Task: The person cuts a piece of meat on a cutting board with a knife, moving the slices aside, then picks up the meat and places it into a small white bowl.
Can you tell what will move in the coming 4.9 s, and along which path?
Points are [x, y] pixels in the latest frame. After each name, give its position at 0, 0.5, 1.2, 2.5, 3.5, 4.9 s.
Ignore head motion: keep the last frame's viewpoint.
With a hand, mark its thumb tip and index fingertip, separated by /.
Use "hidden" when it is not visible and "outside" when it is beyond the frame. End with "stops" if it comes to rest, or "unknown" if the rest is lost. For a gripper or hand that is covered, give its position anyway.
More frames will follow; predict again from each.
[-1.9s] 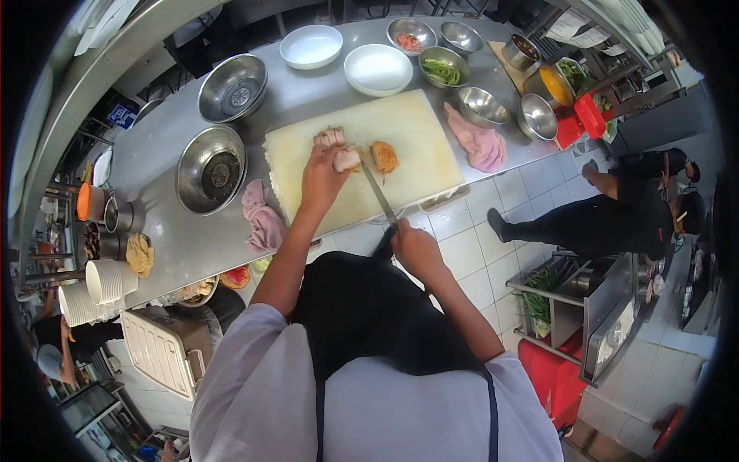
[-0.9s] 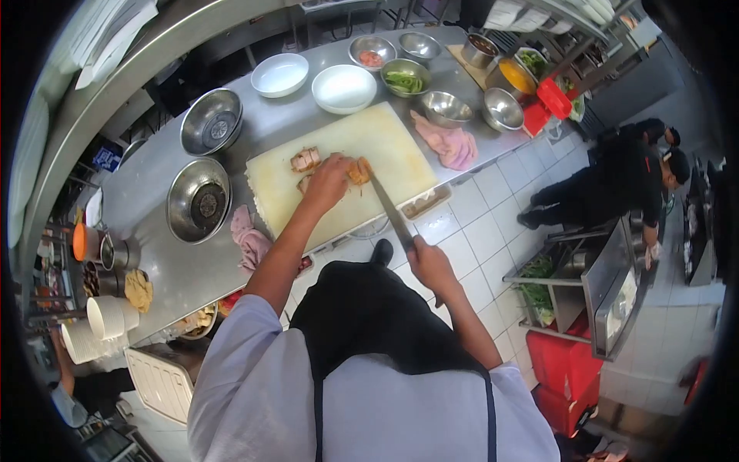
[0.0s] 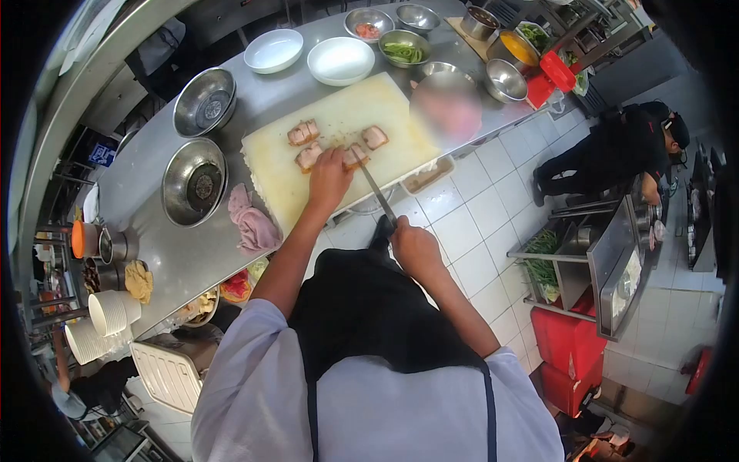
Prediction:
knife with orange handle: [382, 201] [381, 193] [371, 181] [385, 175] [378, 174] [389, 187]
left hand: [348, 170]/[344, 150] [348, 168]/[342, 145] [343, 165]/[339, 157] [356, 170]/[346, 145] [359, 158]/[351, 146] [356, 165]/[347, 143]
right hand: [396, 234]/[403, 231] [400, 226]/[404, 220] [392, 217]/[399, 212] [398, 209]/[406, 205] [393, 207]/[397, 204] [407, 221]/[412, 217]

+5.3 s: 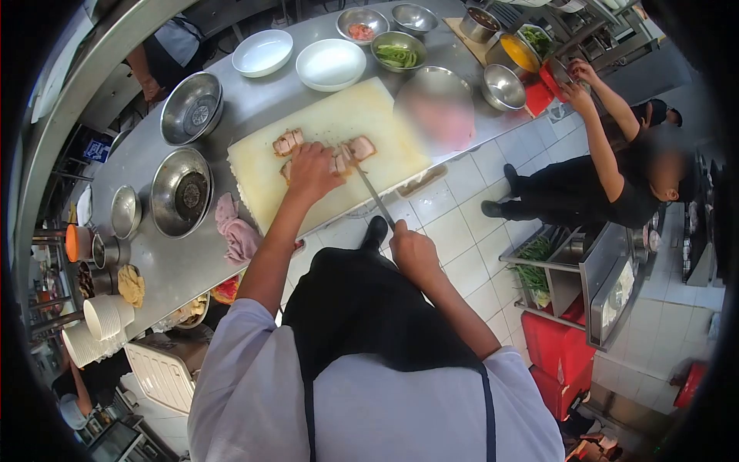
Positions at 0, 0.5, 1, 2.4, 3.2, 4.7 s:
knife with orange handle: [379, 202] [381, 204] [391, 210] [388, 210] [382, 202] [414, 183]
left hand: [341, 179]/[333, 153] [346, 175]/[341, 156] [351, 174]/[349, 167] [330, 184]/[331, 157] [348, 176]/[341, 148] [365, 157]/[373, 146]
right hand: [396, 239]/[401, 235] [400, 244]/[407, 239] [405, 252]/[413, 249] [407, 249]/[414, 247] [400, 239]/[407, 236] [424, 221]/[429, 223]

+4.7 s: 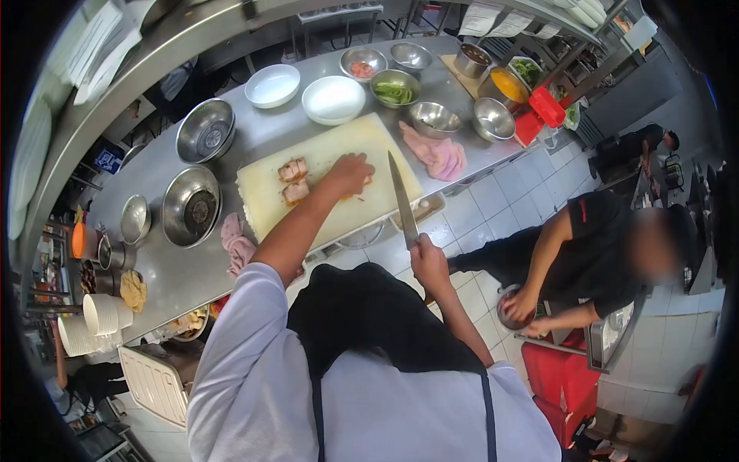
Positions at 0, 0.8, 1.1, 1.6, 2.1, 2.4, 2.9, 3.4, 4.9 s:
knife with orange handle: [404, 208] [411, 179] [410, 201] [398, 191] [378, 174] [388, 179] [384, 183] [378, 178] [401, 185]
roast pork piece: [365, 176] [379, 180] stops
left hand: [361, 185]/[369, 175] [377, 191]/[373, 176] [383, 192]/[374, 177] [380, 192]/[372, 179] [380, 193]/[372, 179] [378, 193]/[368, 177] [377, 193]/[370, 180] [376, 191]/[369, 178] [384, 185]/[378, 173]
right hand: [413, 243]/[419, 245] [425, 211]/[430, 210] [430, 231]/[436, 229] [421, 220]/[422, 214] [401, 202]/[402, 198] [411, 211]/[414, 205] [405, 212]/[406, 208] [400, 205]/[401, 203] [427, 221]/[429, 214]

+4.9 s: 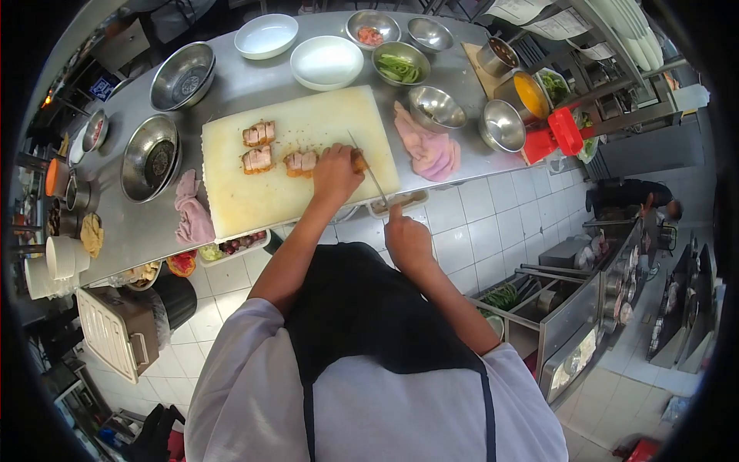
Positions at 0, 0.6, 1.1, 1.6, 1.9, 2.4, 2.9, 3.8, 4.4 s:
knife with orange handle: [373, 178] [366, 164] [366, 163] [366, 165] [369, 173] [364, 160] [366, 126] stops
roast pork piece: [257, 159] [257, 159] [257, 159] [257, 159] [257, 159] [257, 159] [257, 159] [258, 155] [259, 132]
left hand: [356, 172]/[352, 157] [357, 172]/[351, 157] [356, 171]/[352, 159] [357, 171]/[354, 158] [356, 171]/[353, 155] [357, 173]/[352, 158] [265, 190]/[252, 169] [252, 168]/[240, 149] [236, 158]/[216, 132]
right hand: [394, 224]/[399, 218] [383, 206]/[387, 201] [381, 199]/[384, 192] [381, 206]/[384, 202] [386, 211]/[389, 205] [378, 198]/[383, 196] [379, 150]/[388, 140] [266, 165]/[264, 141] [283, 142]/[287, 108]

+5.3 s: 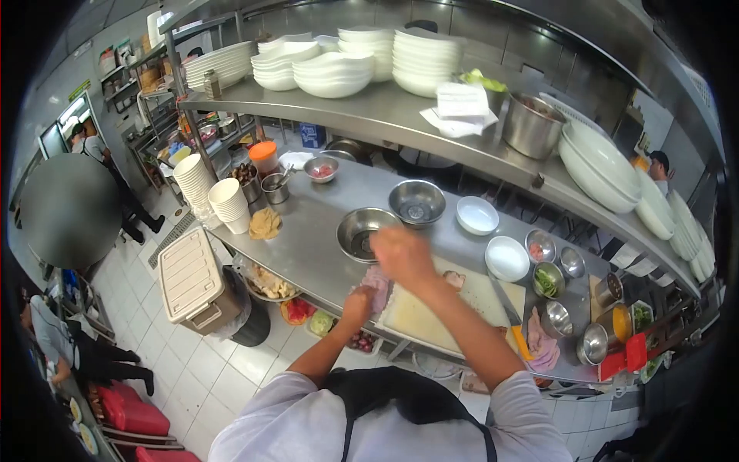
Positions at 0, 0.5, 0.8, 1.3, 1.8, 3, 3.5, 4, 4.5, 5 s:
small white square bowl: hidden hidden hidden [364, 246] [379, 301] [369, 273] stops
crumpled pink cloth: [375, 284] [366, 285] [366, 285] [371, 285] [324, 257] stops
roast pork piece: [497, 333] [497, 333] [497, 333] [497, 333] [497, 333] [496, 331] [494, 335] [484, 325] [465, 316] [466, 305]
left hand: [369, 300]/[373, 290] [299, 312]/[300, 304] unknown
right hand: [378, 246]/[381, 247] [329, 67]/[341, 65] unknown

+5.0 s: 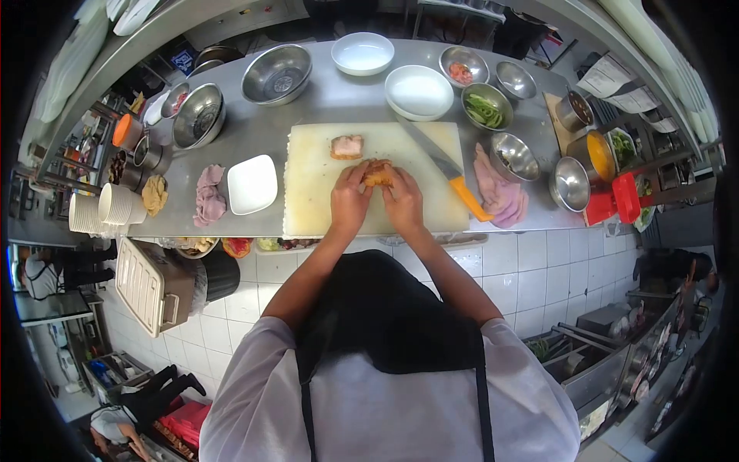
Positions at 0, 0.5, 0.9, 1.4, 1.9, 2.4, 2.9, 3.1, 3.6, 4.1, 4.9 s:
roast pork piece: [376, 177] [348, 149] [348, 146] [349, 145] [348, 146] [343, 143] [252, 173] [258, 189] stops
roast pork piece: [376, 172] [341, 140] [338, 139] [339, 136] [336, 137] [321, 135] [230, 170] [240, 190] [234, 191] stops
roast pork piece: [346, 147] [348, 140] [349, 141] [351, 140] [350, 142] [345, 139] [254, 168] [258, 182] stops
sliced roast pork piece: [346, 152] [348, 144] [349, 137] [350, 136] [349, 138] [343, 135] [251, 165] [255, 178] stops
left hand: [369, 186]/[366, 162] [338, 159]/[334, 133] [343, 161]/[329, 135] [342, 157]/[326, 133] [341, 157]/[328, 134] [328, 160]/[316, 132] [247, 188]/[234, 171] [249, 190]/[246, 183] [248, 179]/[251, 183] [247, 176]/[248, 186] [240, 181]/[242, 184]
right hand: [385, 188]/[387, 165] [354, 159]/[358, 136] [354, 159]/[364, 137] [352, 157]/[365, 132] [352, 159]/[364, 130] [345, 158]/[357, 129] [256, 184]/[261, 156] [254, 189]/[258, 171] [249, 186]/[260, 177] [254, 179]/[263, 182] [251, 172]/[259, 171]

